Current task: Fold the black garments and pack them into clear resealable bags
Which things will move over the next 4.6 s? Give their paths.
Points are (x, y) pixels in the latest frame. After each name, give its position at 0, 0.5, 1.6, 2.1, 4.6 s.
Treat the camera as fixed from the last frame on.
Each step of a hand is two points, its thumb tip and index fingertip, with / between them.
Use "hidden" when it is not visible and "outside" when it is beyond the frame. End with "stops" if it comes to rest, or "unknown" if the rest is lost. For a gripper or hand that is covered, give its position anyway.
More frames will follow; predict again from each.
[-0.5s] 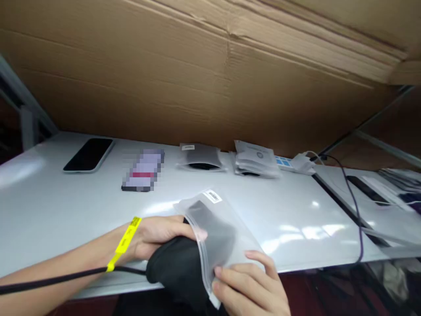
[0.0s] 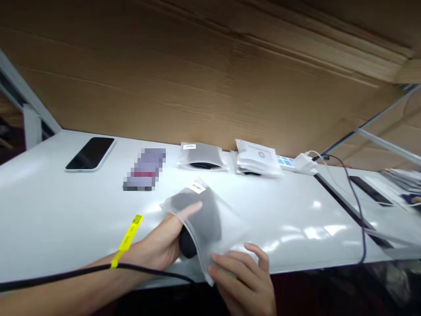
black garment: hidden (200, 215) (218, 215) (221, 214) (259, 146)
clear resealable bag: (212, 228) (209, 226) (222, 219) (224, 219) (259, 145)
right hand: (222, 270)/(212, 274) (218, 265)/(208, 269) (260, 249)/(255, 247) (257, 248)/(254, 232) (230, 162)/(231, 167)

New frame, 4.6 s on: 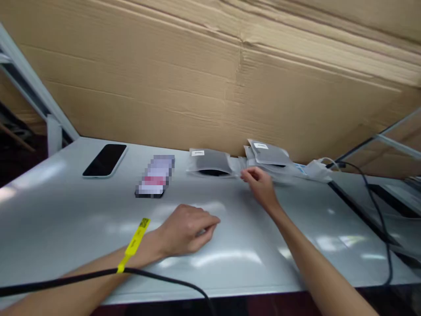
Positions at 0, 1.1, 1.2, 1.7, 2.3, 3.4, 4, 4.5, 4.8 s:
black garment: (212, 164) (214, 205) (217, 207) (219, 218) (216, 220) (209, 212) stops
clear resealable bag: (212, 162) (218, 211) (221, 212) (222, 223) (222, 225) (279, 224) (282, 226) (286, 227) (294, 226)
right hand: (242, 170)/(242, 175) (209, 206)/(214, 215) (228, 195)/(228, 202) (240, 212)/(232, 212) (245, 214)/(242, 223) (269, 226)/(271, 208) (271, 229)/(273, 210) (278, 227)/(277, 210) (264, 224)/(262, 210)

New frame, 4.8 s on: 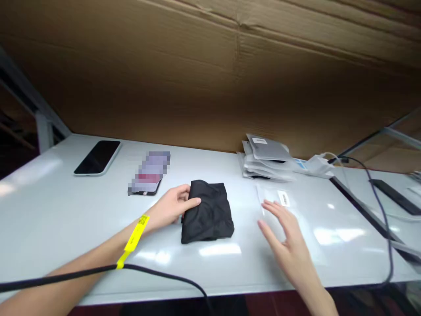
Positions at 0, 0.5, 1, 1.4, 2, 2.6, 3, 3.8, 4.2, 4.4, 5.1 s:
black garment: (207, 212) (206, 212) (210, 213) (233, 213) (228, 213) (234, 217) (229, 219) (225, 219) stops
clear resealable bag: (287, 224) (287, 224) (287, 224) (287, 224) (287, 224) (287, 224) (287, 224) (303, 230) (306, 229) stops
left hand: (205, 200)/(199, 199) (204, 197)/(194, 201) (200, 196)/(195, 193) (198, 202)/(200, 197) (202, 221)/(205, 219) (190, 214)/(191, 218) (187, 206)/(184, 215) (183, 205)/(180, 215) (183, 206)/(179, 215) (188, 203)/(187, 208) (193, 206)/(195, 209)
right hand: (260, 223)/(259, 208) (201, 238)/(197, 205) (225, 215)/(223, 205) (271, 222)/(274, 216) (246, 223)/(249, 210) (284, 216)/(284, 214) (290, 220)/(287, 216) (306, 228)/(300, 220) (280, 220)/(276, 210) (266, 218)/(263, 207) (271, 209)/(268, 209)

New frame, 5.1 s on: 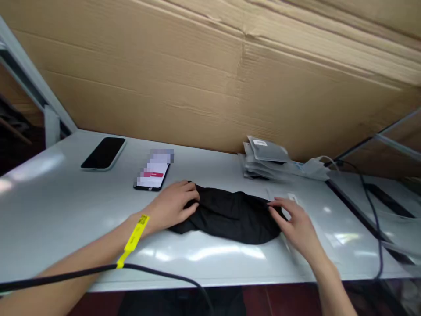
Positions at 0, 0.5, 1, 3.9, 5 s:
black garment: (226, 214) (222, 211) (217, 208) (221, 214) (214, 215)
left hand: (197, 202)/(199, 205) (203, 173)/(201, 177) (203, 171)/(200, 175) (181, 209)/(194, 198) (145, 238)/(165, 244)
right hand: (271, 206)/(267, 206) (267, 185)/(265, 184) (250, 205)/(247, 193) (273, 215)/(269, 212) (250, 240)/(243, 216)

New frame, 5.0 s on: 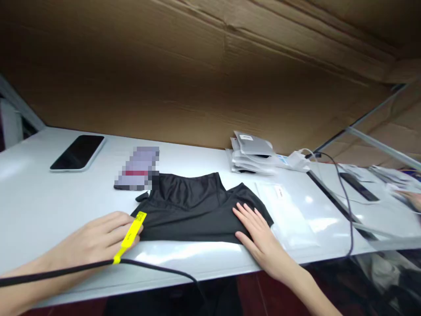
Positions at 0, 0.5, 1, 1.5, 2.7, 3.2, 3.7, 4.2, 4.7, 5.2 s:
black garment: (201, 211) (201, 211) (199, 210) (198, 206) (199, 201) (200, 201) (199, 201) (199, 201) (198, 207) (209, 209)
left hand: (125, 240)/(147, 244) (128, 247)/(149, 245) (167, 197)/(168, 195) (171, 171)/(168, 174) (172, 168)/(166, 173) (173, 167)/(167, 173) (171, 167)/(166, 173) (173, 166)/(168, 172) (159, 196)/(155, 201) (206, 221)/(214, 197)
right hand: (236, 233)/(230, 210) (236, 238)/(230, 211) (232, 209)/(226, 200) (212, 172)/(213, 176) (222, 169)/(227, 177) (218, 174)/(217, 172) (217, 177)/(217, 174) (215, 176)/(218, 168) (230, 199)/(221, 199) (254, 193)/(251, 187)

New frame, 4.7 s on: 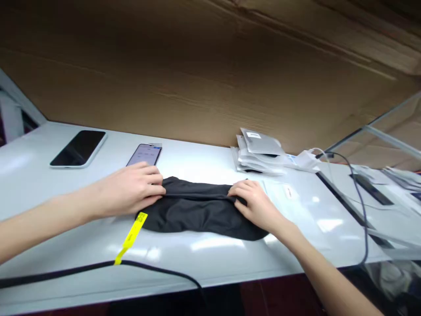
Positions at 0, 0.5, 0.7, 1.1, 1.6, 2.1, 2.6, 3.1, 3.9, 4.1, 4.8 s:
black garment: (203, 208) (214, 210) (217, 213) (218, 217) (219, 217) (220, 218) stops
left hand: (162, 196)/(158, 201) (212, 224)/(220, 198) (213, 240)/(221, 207) (229, 238)/(234, 203) (227, 234)/(230, 203) (228, 235)/(231, 204) (228, 233)/(231, 203) (228, 234)/(231, 203) (232, 235)/(233, 204) stops
right hand: (236, 201)/(227, 200) (262, 194)/(258, 187) (255, 195)/(254, 186) (259, 192)/(257, 190) (256, 186)/(251, 186) (260, 212)/(253, 210) (250, 197)/(248, 200) (246, 206)/(239, 205) (244, 208)/(241, 197) (241, 213)/(236, 203) (266, 208)/(266, 200)

